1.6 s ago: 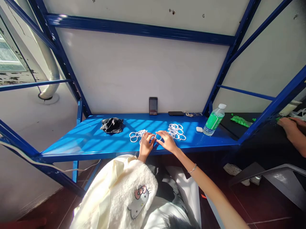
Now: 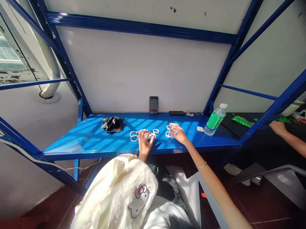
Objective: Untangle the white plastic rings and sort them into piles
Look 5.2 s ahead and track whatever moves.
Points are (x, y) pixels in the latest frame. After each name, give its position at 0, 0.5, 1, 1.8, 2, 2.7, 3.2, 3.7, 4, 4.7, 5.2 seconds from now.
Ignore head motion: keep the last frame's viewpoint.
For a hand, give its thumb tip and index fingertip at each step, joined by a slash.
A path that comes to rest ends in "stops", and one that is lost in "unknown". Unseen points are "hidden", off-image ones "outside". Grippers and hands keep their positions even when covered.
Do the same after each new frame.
white plastic ring: (172, 130) (159, 136) (158, 137) (156, 136) (153, 136) (155, 137) (157, 141) stops
white plastic ring: hidden hidden hidden hidden hidden (176, 129) (161, 133) (160, 135) stops
right hand: (170, 131)/(170, 132) (157, 140)/(155, 135) (157, 140)/(153, 133) (164, 132)/(161, 126) (175, 128)/(172, 124) (173, 128)/(174, 130) (160, 137)/(160, 137) (159, 138)/(156, 133) stops

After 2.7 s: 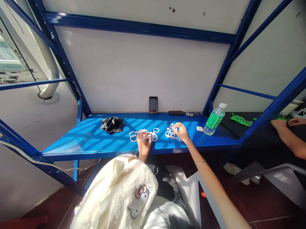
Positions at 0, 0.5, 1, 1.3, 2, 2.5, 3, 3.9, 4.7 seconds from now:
white plastic ring: (175, 129) (161, 133) (159, 135) (159, 135) (159, 136) (159, 136) (156, 134) hidden hidden
white plastic ring: hidden hidden hidden hidden hidden hidden (178, 128) (160, 133) (159, 135)
left hand: (151, 135)/(150, 135) (152, 135)/(152, 134) (154, 136)/(155, 132) (155, 134)/(157, 133) (154, 135)/(157, 136) (155, 135)/(156, 137) (151, 133)/(152, 133) (156, 134)/(156, 130) (155, 134)/(156, 136)
right hand: (173, 128)/(173, 130) (160, 136)/(160, 137) (159, 138)/(156, 133) (159, 138)/(156, 130) (158, 138)/(155, 132) (158, 138)/(155, 132) (180, 128)/(175, 127) (162, 135)/(161, 136) (158, 138)/(157, 133)

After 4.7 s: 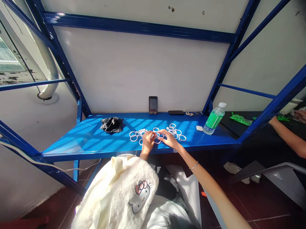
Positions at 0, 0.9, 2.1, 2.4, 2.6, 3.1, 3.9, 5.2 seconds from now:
white plastic ring: (173, 125) (173, 125) (173, 124) (160, 127) (157, 133) (159, 134) stops
left hand: (155, 134)/(156, 136) (155, 133)/(155, 134) (154, 133)/(155, 134) (155, 133)/(156, 129) (154, 133)/(156, 131) (154, 134)/(157, 133) stops
right hand: (158, 138)/(156, 132) (158, 137)/(157, 131) (175, 127)/(172, 129) (163, 132)/(160, 134) (161, 136)/(156, 138) (158, 137)/(156, 131) (158, 137)/(156, 131) (163, 133)/(161, 129)

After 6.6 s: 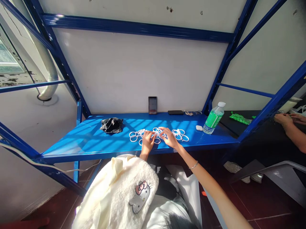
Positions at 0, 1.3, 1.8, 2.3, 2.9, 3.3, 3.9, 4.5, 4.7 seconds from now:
white plastic ring: hidden hidden hidden (182, 131) (168, 128) (161, 134) (159, 136) (159, 134) hidden
right hand: (160, 135)/(159, 135) (158, 137)/(157, 132) (163, 132)/(161, 129) (183, 130)/(182, 130) (170, 126)/(170, 127) (161, 132)/(160, 133) (157, 139)/(156, 134) (161, 133)/(159, 128) (169, 131)/(166, 129)

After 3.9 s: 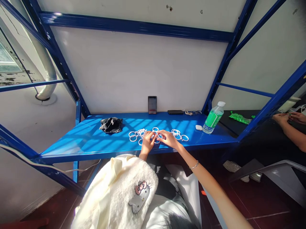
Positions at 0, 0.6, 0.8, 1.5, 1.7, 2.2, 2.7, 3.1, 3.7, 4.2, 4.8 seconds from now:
small tangle of white plastic rings: (176, 133) (176, 133) (177, 133) (179, 133) (182, 132) (182, 131) (185, 132) stops
white plastic ring: hidden hidden hidden hidden hidden hidden hidden hidden (171, 126) (162, 132) (159, 135)
right hand: (156, 139)/(156, 134) (161, 133)/(158, 128) (169, 131)/(165, 129) (178, 136)/(176, 132) (180, 135)/(178, 131) (181, 132)/(180, 128) (167, 137)/(166, 133) (164, 138)/(163, 132) (171, 127)/(173, 130) (162, 133)/(165, 135) (158, 137)/(158, 131)

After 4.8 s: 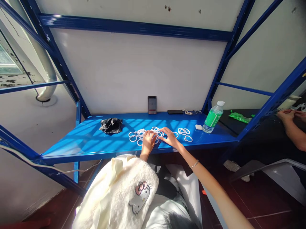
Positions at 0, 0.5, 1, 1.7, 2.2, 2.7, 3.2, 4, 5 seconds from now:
white plastic ring: (175, 134) (175, 134) (175, 134) (173, 133) (164, 133) (160, 134) stops
right hand: (158, 137)/(157, 131) (157, 139)/(159, 134) (161, 134)/(160, 129) (171, 136)/(173, 133) (165, 136)/(160, 130) (160, 137)/(156, 132) (159, 139)/(158, 133) (158, 139)/(159, 134) (187, 134)/(184, 129)

